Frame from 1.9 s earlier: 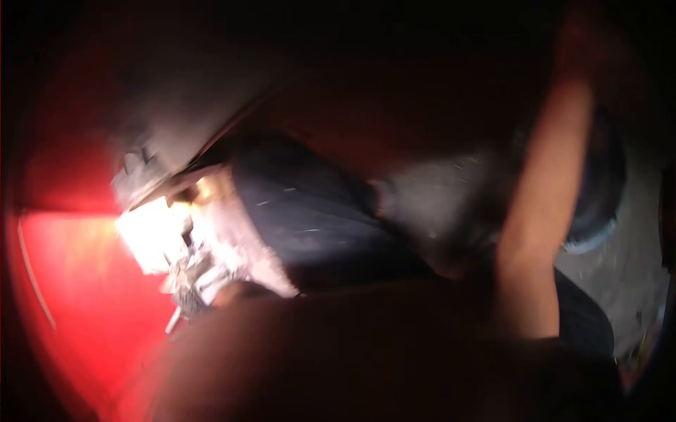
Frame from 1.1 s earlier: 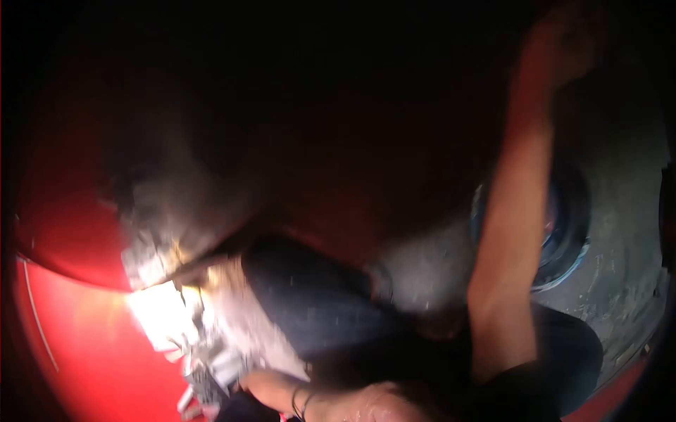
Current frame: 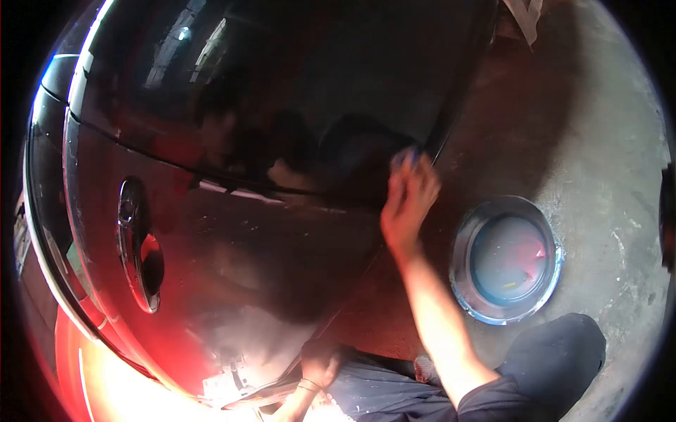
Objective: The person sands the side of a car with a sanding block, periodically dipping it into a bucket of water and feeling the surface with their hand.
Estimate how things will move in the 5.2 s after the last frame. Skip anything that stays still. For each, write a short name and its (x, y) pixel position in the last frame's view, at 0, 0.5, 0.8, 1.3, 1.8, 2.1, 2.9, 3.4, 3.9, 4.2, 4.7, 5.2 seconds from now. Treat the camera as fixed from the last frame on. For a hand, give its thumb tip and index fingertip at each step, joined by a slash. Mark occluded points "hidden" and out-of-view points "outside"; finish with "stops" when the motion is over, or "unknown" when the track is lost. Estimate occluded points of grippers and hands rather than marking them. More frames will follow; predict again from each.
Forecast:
blue sanding block with sandpaper: (408, 159) (417, 144) (409, 163) (394, 163) (511, 239) (524, 231) (327, 174) (331, 174) (344, 162) (371, 158) (383, 164) (415, 132)
blue-rimmed water bucket: (506, 260) (506, 260) (506, 260) (506, 260) (504, 261) (526, 236) (535, 224) stops
left hand: (340, 357)/(340, 348) (348, 358)/(349, 351) (338, 370)/(337, 363) (340, 364)/(338, 355) (465, 292)/(460, 283) (494, 269)/(492, 266) (435, 329)/(433, 321) (431, 324)/(432, 318) (416, 316)/(421, 308) (238, 334)/(231, 315) (146, 262)/(135, 234) (140, 267)/(134, 236)
right hand: (404, 167)/(414, 146) (405, 164)/(418, 143) (402, 170)/(413, 148) (388, 181)/(390, 165) (506, 244)/(514, 235) (519, 238)/(526, 228) (336, 194)/(326, 181) (336, 197)/(334, 180) (346, 167)/(364, 148) (357, 170)/(375, 156) (381, 174)/(400, 154) (404, 144)/(418, 132)

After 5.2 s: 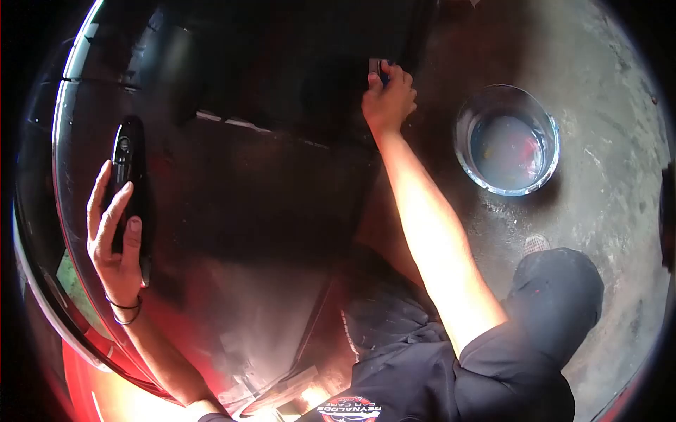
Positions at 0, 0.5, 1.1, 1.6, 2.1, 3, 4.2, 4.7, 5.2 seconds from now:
blue sanding block with sandpaper: (379, 71) (351, 53) (380, 22) (397, 43) (382, 101) (385, 114) (501, 147) (521, 113) (488, 30)
left hand: (131, 217)/(125, 183) (138, 220)/(126, 182) (135, 220)/(126, 189) (130, 219)/(125, 190) (128, 223)/(117, 189) (133, 219)/(109, 182) (127, 218)/(107, 208) (129, 216)/(111, 202) (129, 226)/(115, 210)
right hand: (372, 82)/(382, 71) (343, 62)/(354, 50) (378, 31)/(388, 15) (392, 52)/(400, 38) (377, 110)/(383, 91) (385, 128)/(392, 110) (499, 156)/(503, 146) (521, 119)/(521, 106) (489, 32)/(495, 29)

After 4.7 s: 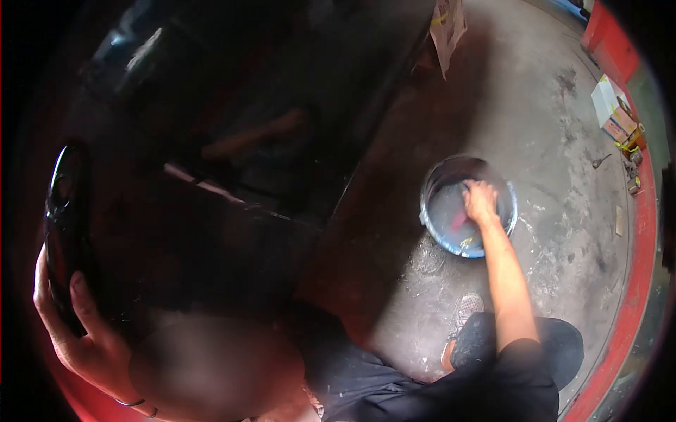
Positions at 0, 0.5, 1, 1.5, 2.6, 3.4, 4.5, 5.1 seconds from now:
blue sanding block with sandpaper: (467, 188) (462, 114) (406, 81) (410, 86) (373, 152) (349, 199) (343, 193) (344, 203)
left hand: (67, 275)/(44, 245) (65, 283)/(47, 251) (70, 261)/(64, 248) (67, 272)/(63, 266) (72, 260)/(65, 258) (82, 241)/(65, 238) (77, 238)/(56, 234) (77, 236)/(57, 231)
right hand: (467, 194)/(468, 182) (463, 117)/(467, 113) (402, 88)/(408, 80) (402, 91)/(407, 87) (367, 160)/(372, 154) (341, 205)/(343, 200) (337, 204)/(345, 191) (338, 209)/(348, 196)

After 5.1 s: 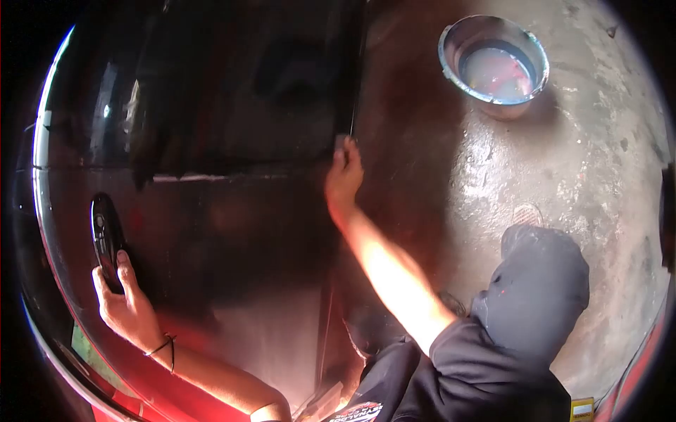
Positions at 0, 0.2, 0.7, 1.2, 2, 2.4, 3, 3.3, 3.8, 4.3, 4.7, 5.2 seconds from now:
blue sanding block with sandpaper: (343, 145) (345, 138) (336, 149) (337, 140) (331, 152) (334, 152) (343, 136) (349, 128) (346, 147) (350, 111) (350, 60) (344, 57)
left hand: (119, 254)/(109, 261) (119, 256)/(110, 262) (119, 255)/(109, 263) (121, 259)/(103, 265) (118, 255)/(107, 260) (118, 253)/(110, 260) (118, 255)/(112, 264) (117, 255)/(110, 264) (117, 258)/(112, 267) (120, 306)/(118, 306) (112, 312)/(126, 317) (112, 308)/(123, 309)
right hand: (339, 152)/(346, 137) (341, 149)/(347, 134) (337, 156)/(340, 139) (338, 144)/(342, 129) (332, 150)/(338, 132) (335, 159)/(343, 143) (340, 146)/(346, 135) (343, 143)/(350, 130) (344, 147)/(350, 136) (347, 114)/(355, 103) (348, 73)/(350, 57) (343, 70)/(344, 52)

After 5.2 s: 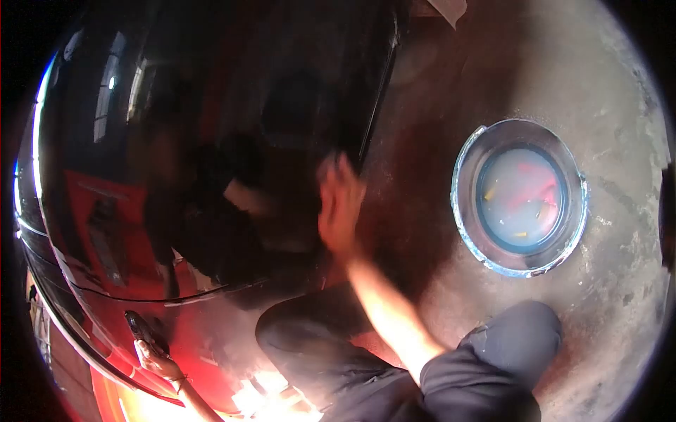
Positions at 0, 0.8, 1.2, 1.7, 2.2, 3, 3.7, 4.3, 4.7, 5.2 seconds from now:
blue sanding block with sandpaper: (333, 167) (379, 89) (367, 132) (378, 74) (350, 65) (369, 74) (348, 143) (326, 219) (325, 208) (328, 207)
left hand: (140, 343)/(146, 338) (138, 342)/(144, 337) (137, 339)/(143, 334) (137, 340)/(142, 334) (139, 344)/(144, 337) (141, 345)/(145, 338) (138, 345)/(140, 338) (403, 354)/(409, 348) (413, 356)/(419, 353) (403, 364)/(410, 360)
right hand: (329, 183)/(333, 161) (370, 108)/(378, 98) (360, 155)/(370, 140) (368, 98)/(377, 80) (350, 92)/(349, 70) (358, 92)/(371, 73) (339, 148)/(351, 134) (319, 227)/(331, 214) (321, 222)/(329, 208) (321, 224)/(328, 209)

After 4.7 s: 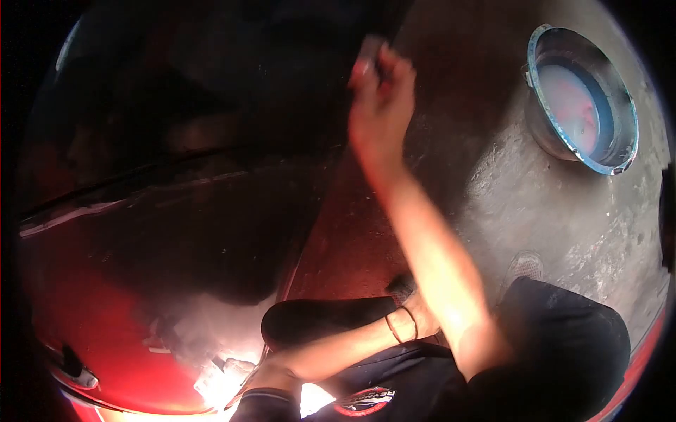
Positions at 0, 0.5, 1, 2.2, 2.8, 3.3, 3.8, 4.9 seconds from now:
blue sanding block with sandpaper: (371, 55) (375, 54) (341, 113) (513, 96) (401, 140) (407, 138) (399, 149) (396, 153)
left hand: (456, 308)/(461, 303) (443, 321)/(446, 315) (449, 311)/(454, 306) (443, 189)/(451, 166) (388, 157)/(404, 147) (383, 159)/(395, 152) (375, 162)/(386, 132) (384, 168)/(393, 148)
right hand: (362, 74)/(372, 61) (357, 82)/(371, 62) (326, 130)/(345, 104) (513, 99)/(509, 76) (406, 167)/(405, 139) (400, 167)/(409, 137) (394, 171)/(407, 144) (394, 179)/(409, 158)

